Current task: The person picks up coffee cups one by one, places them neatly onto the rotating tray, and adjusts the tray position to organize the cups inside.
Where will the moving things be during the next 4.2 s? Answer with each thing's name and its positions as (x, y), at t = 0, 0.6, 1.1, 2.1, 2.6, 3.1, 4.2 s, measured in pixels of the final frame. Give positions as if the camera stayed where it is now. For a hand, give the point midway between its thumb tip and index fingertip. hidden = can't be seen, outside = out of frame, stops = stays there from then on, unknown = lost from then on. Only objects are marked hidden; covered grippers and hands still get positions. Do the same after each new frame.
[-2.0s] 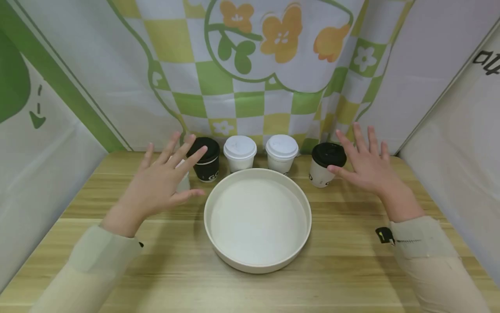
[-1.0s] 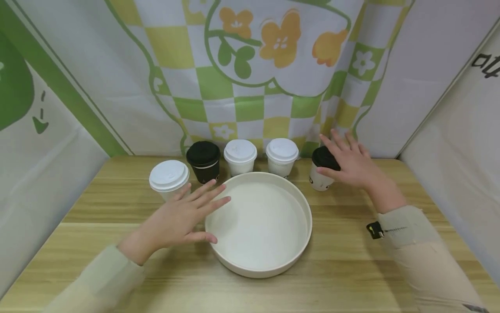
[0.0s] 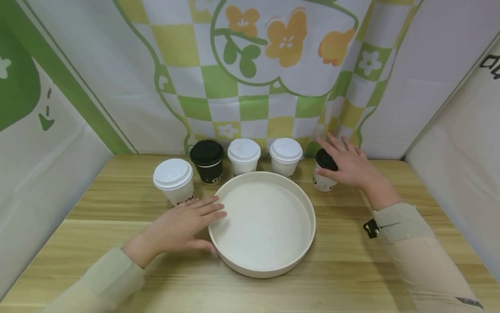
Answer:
left hand: (215, 229) (213, 233) (210, 236) (206, 240) stops

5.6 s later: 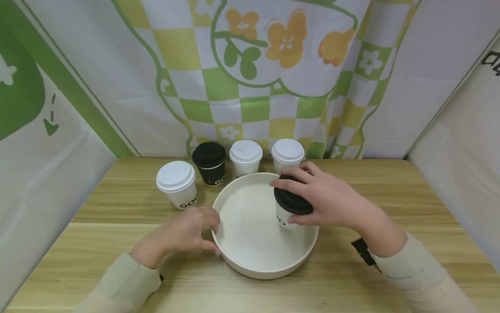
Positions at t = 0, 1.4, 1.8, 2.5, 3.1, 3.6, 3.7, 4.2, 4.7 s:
white paper cup with black lid: (291, 203) (272, 237) (270, 239) stops
right hand: (272, 203) (252, 242) (250, 245) (249, 249) (249, 251) (250, 253) (249, 254) (250, 248) (257, 232)

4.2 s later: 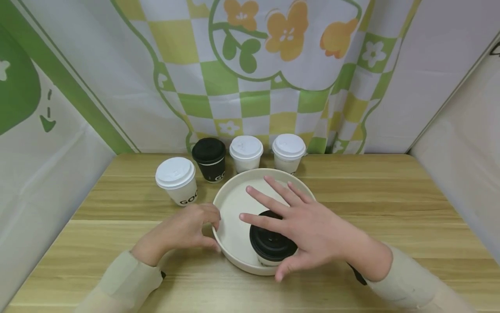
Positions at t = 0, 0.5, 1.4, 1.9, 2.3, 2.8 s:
right hand: (251, 245) (257, 230) (265, 194) (270, 171) (271, 160) (271, 154)

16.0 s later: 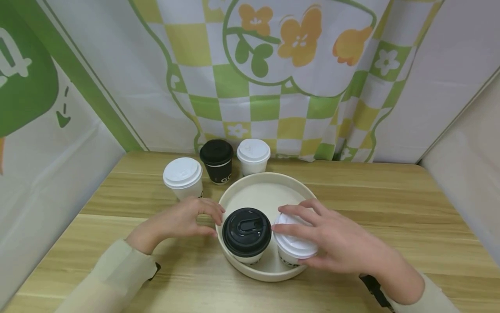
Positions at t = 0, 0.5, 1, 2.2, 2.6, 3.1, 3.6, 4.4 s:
left hand: (213, 229) (213, 229) (214, 229) (213, 226) (213, 226) (213, 226) (212, 219) (212, 194)
right hand: (279, 243) (279, 243) (294, 237) (316, 226) (312, 228) stops

